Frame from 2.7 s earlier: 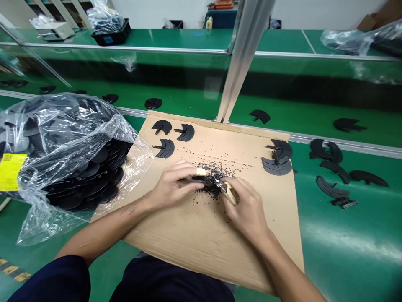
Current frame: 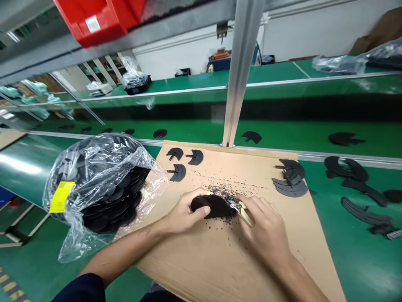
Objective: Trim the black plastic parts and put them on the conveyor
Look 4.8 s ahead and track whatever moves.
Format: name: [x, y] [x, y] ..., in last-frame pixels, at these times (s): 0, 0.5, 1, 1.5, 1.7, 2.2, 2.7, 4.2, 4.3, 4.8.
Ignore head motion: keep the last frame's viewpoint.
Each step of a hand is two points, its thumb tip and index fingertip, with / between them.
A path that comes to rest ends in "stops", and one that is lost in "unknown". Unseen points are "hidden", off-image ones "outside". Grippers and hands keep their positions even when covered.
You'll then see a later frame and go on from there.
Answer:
yellow-handled cutters: [242, 211] [237, 214] [235, 218] [246, 218] [250, 219] [241, 218] [249, 211] [249, 215] [247, 214] [248, 219]
black oval plastic assembly: [212, 206] [212, 135] [175, 144] stops
black crescent plastic part: [251, 136] [251, 136] [251, 136] [267, 149] [235, 203] [223, 205] [228, 212] [223, 218] [222, 216] [223, 213]
flat black oval plate: hidden hidden hidden hidden hidden hidden [159, 168] [221, 211] stops
left hand: [211, 205]/[213, 202] [205, 136]/[204, 135] [263, 157]/[260, 155] [257, 154]/[258, 155] [242, 194]/[240, 195] [146, 180]/[143, 180] [152, 170]/[155, 165] [219, 206]/[218, 196] stops
right hand: [242, 208]/[234, 196] [242, 212]/[236, 204] [239, 217]/[233, 207] [251, 215]/[242, 199] [252, 212]/[246, 196] [240, 212]/[232, 209] [233, 203]/[240, 212] [228, 209]/[235, 212] [228, 209]/[237, 215] [230, 210]/[232, 213]

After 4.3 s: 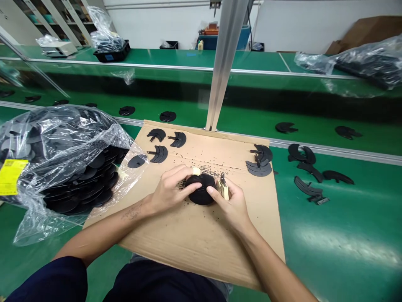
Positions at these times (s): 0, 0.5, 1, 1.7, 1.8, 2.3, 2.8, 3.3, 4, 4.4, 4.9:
yellow-handled cutters: [224, 188] [223, 192] [215, 197] [216, 196] [216, 194] [209, 193] [210, 195] [213, 189] [217, 188] [211, 193] [210, 196]
black crescent plastic part: [202, 190] [202, 188] [196, 188] [194, 187] [194, 186] [189, 187] [189, 188] [193, 182] [194, 187] [195, 193] [196, 195]
left hand: [200, 182]/[200, 175] [201, 184]/[200, 172] [198, 191]/[204, 180] [200, 196]/[205, 182] [197, 189]/[200, 176] [196, 191]/[199, 186] [197, 196]/[199, 189] [193, 184]/[195, 177] [188, 184]/[198, 180] [191, 189]/[200, 187] [190, 191]/[200, 189]
right hand: [207, 184]/[215, 189] [209, 185]/[211, 188] [207, 193]/[204, 191] [205, 192]/[204, 191] [207, 190]/[205, 187] [207, 191]/[201, 183] [213, 191]/[203, 191] [206, 189]/[203, 182] [215, 185]/[209, 180] [210, 188]/[205, 183] [212, 189]/[206, 189]

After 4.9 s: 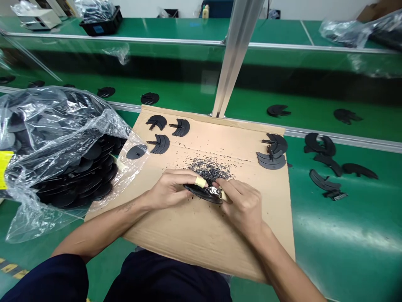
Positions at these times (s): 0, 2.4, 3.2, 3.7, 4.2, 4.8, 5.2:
yellow-handled cutters: [220, 194] [263, 199] stops
black crescent plastic part: [203, 193] [195, 100] [173, 98] stops
black crescent plastic part: [277, 110] [277, 110] [273, 113] [222, 134] [185, 201] [206, 178] [214, 181]
flat black oval plate: [136, 152] [136, 152] [136, 152] [136, 152] [136, 152] [143, 161] [200, 180]
left hand: [196, 187]/[207, 186] [193, 105]/[198, 100] [280, 123]/[279, 116] [216, 133]/[221, 124] [165, 187]/[174, 185] [142, 161]/[142, 161] [195, 173]/[194, 172]

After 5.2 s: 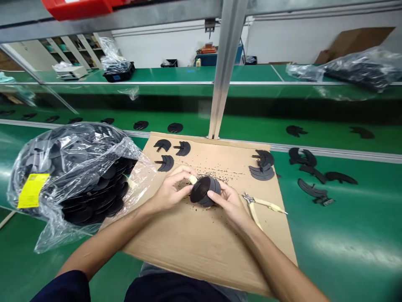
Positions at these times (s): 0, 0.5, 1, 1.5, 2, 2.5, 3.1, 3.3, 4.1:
yellow-handled cutters: [258, 207] [258, 207] [258, 207] [258, 207] [258, 207] [258, 207] [258, 207] [258, 207] [248, 196]
black crescent plastic part: [212, 191] [207, 190] [206, 188] [199, 191] [196, 195] [196, 195] [187, 207] [186, 209] [187, 187]
left hand: [196, 184]/[196, 184] [193, 183]/[194, 183] [195, 186]/[200, 180] [200, 198]/[203, 186] [200, 200]/[203, 190] [199, 205]/[204, 190] [196, 204]/[196, 205] [195, 204]/[195, 207] [197, 191]/[197, 184]
right hand: [207, 191]/[202, 183] [205, 190]/[203, 185] [205, 188]/[208, 190] [203, 196]/[201, 194] [202, 200]/[197, 198] [200, 197]/[198, 197] [199, 205]/[197, 204] [199, 208]/[197, 208] [242, 202]/[242, 187]

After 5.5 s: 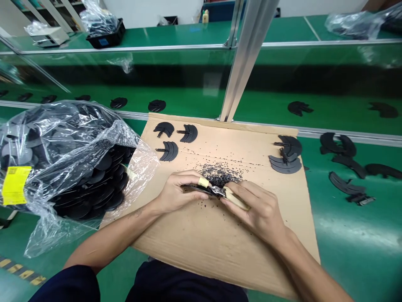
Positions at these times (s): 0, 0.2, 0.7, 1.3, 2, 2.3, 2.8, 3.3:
yellow-handled cutters: [230, 195] [233, 189] [230, 200] [238, 190] [233, 193] [237, 187] [236, 186] [247, 179]
black crescent plastic part: [202, 190] [201, 189] [204, 177] [211, 185] [211, 195] [212, 193] [212, 193] [206, 180]
left hand: [211, 195]/[211, 185] [211, 194]/[211, 183] [202, 174]/[195, 167] [203, 181]/[209, 176] [206, 188]/[213, 184] [204, 189]/[213, 183] [202, 190]/[215, 186] [207, 185]/[212, 177]
right hand: [224, 197]/[221, 185] [226, 191]/[224, 178] [221, 199]/[219, 188] [231, 192]/[231, 177] [230, 194]/[227, 180] [230, 188]/[231, 176] [231, 185]/[233, 172] [243, 177]/[245, 165]

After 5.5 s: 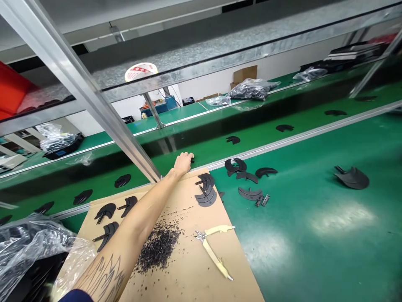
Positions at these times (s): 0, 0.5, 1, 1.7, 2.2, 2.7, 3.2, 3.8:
black crescent plastic part: [190, 159] [109, 226] outside [96, 264] [100, 258] [88, 269] [92, 271] [94, 273]
flat black oval plate: hidden hidden hidden [29, 266] [128, 236] [125, 259] [129, 263] [130, 266]
left hand: [194, 160]/[194, 157] [129, 211]/[134, 209] outside [3, 268]/[22, 260] [133, 256]/[136, 246] [128, 253]/[126, 245] [128, 253]/[137, 242] [128, 255]/[140, 242]

